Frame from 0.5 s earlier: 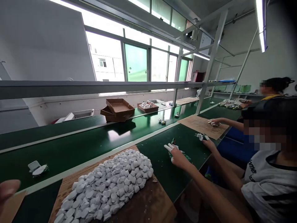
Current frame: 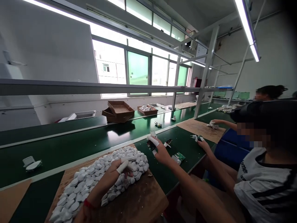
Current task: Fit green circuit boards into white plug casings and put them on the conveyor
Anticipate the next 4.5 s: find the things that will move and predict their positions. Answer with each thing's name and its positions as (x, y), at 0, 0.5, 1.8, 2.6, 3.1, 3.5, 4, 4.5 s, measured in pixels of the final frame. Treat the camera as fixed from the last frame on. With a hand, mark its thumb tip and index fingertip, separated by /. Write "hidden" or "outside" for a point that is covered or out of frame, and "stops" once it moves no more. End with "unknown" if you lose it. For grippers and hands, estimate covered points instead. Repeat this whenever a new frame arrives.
circuit board with white plug: (153, 142) (95, 157) (93, 158) (104, 163) (99, 161) (100, 162) (103, 167) (106, 168)
left hand: (132, 167)/(133, 169) (94, 158)/(98, 149) (93, 160)/(98, 154) (116, 170)/(116, 156) (111, 165)/(109, 153) (111, 169)/(110, 155) (114, 176)/(115, 156) (116, 178)/(117, 156)
right hand: (156, 152)/(148, 139) (125, 150)/(119, 140) (138, 164)/(133, 162) (133, 157)/(132, 158) (125, 163)/(124, 166) (121, 163)/(118, 162) (117, 168)/(118, 161) (116, 168)/(115, 155)

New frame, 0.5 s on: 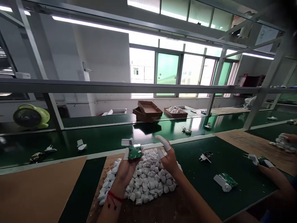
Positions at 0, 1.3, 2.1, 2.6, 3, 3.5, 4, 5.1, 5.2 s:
circuit board with white plug: (133, 150) (130, 151) (143, 160) (138, 156) (140, 158) (142, 164) (145, 167) (147, 172) (147, 172)
left hand: (130, 150)/(134, 143) (129, 152)/(133, 147) (152, 169)/(149, 153) (146, 162)/(143, 149) (147, 167)/(144, 151) (150, 175)/(149, 153) (153, 178)/(151, 154) (156, 179)/(158, 159) (157, 179)/(157, 159)
right hand: (159, 150)/(154, 138) (170, 168)/(164, 165) (168, 160)/(166, 160) (157, 164)/(155, 166) (155, 163)/(152, 160) (152, 167)/(151, 159) (152, 167)/(149, 153) (153, 169)/(153, 156) (153, 169)/(152, 156)

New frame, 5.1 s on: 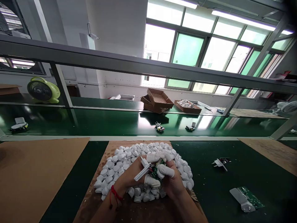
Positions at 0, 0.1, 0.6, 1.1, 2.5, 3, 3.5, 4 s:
circuit board with white plug: (151, 169) (151, 169) (150, 170) (148, 162) hidden hidden (138, 152) (142, 147)
left hand: (163, 182)/(166, 157) (163, 183)/(166, 157) (161, 190)/(166, 156) (156, 167)/(160, 146) unknown
right hand: (159, 167)/(159, 151) (159, 167)/(159, 152) (159, 163)/(156, 161) (159, 160)/(155, 146) unknown

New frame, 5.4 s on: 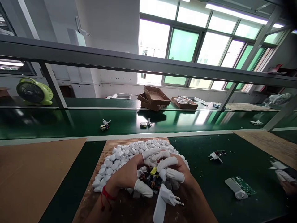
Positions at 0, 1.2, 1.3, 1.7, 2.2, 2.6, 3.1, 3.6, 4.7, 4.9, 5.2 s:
circuit board with white plug: (158, 185) (158, 184) (159, 188) (161, 188) (158, 185) (158, 183) (158, 168) (161, 177) (87, 144) (93, 143) (125, 132)
left hand: (151, 203)/(160, 147) (151, 210)/(159, 145) (152, 212)/(159, 146) (155, 214)/(160, 149) (152, 208)/(158, 146) (149, 205)/(156, 145) (159, 179)/(154, 142) (163, 191)/(161, 147) (97, 146)/(94, 145) (101, 145)/(99, 144) (115, 136)/(118, 133)
right hand: (166, 174)/(159, 173) (167, 186)/(156, 173) (167, 191)/(159, 176) (168, 189)/(161, 186) (168, 168)/(150, 178) (168, 163)/(152, 170) (166, 153)/(160, 154) (165, 159)/(157, 158) (171, 146)/(163, 149) (168, 149)/(158, 151) (168, 150)/(157, 152)

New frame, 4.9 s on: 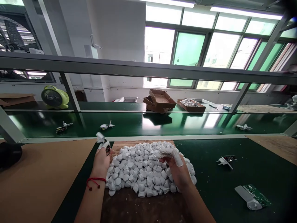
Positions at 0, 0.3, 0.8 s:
circuit board with white plug: (103, 142) (131, 133) (131, 133)
left hand: (109, 145)/(108, 144) (122, 137)/(124, 134) (130, 141)/(128, 136)
right hand: (172, 150)/(163, 153) (171, 151)/(162, 153) (186, 145)/(183, 142)

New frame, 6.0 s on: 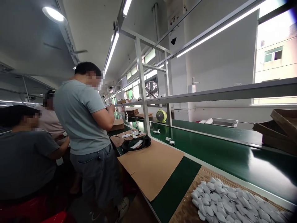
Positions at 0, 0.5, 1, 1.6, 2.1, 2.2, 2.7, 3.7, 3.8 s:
circuit board with white plug: hidden hidden hidden outside (267, 181) (267, 181) (278, 188) outside outside

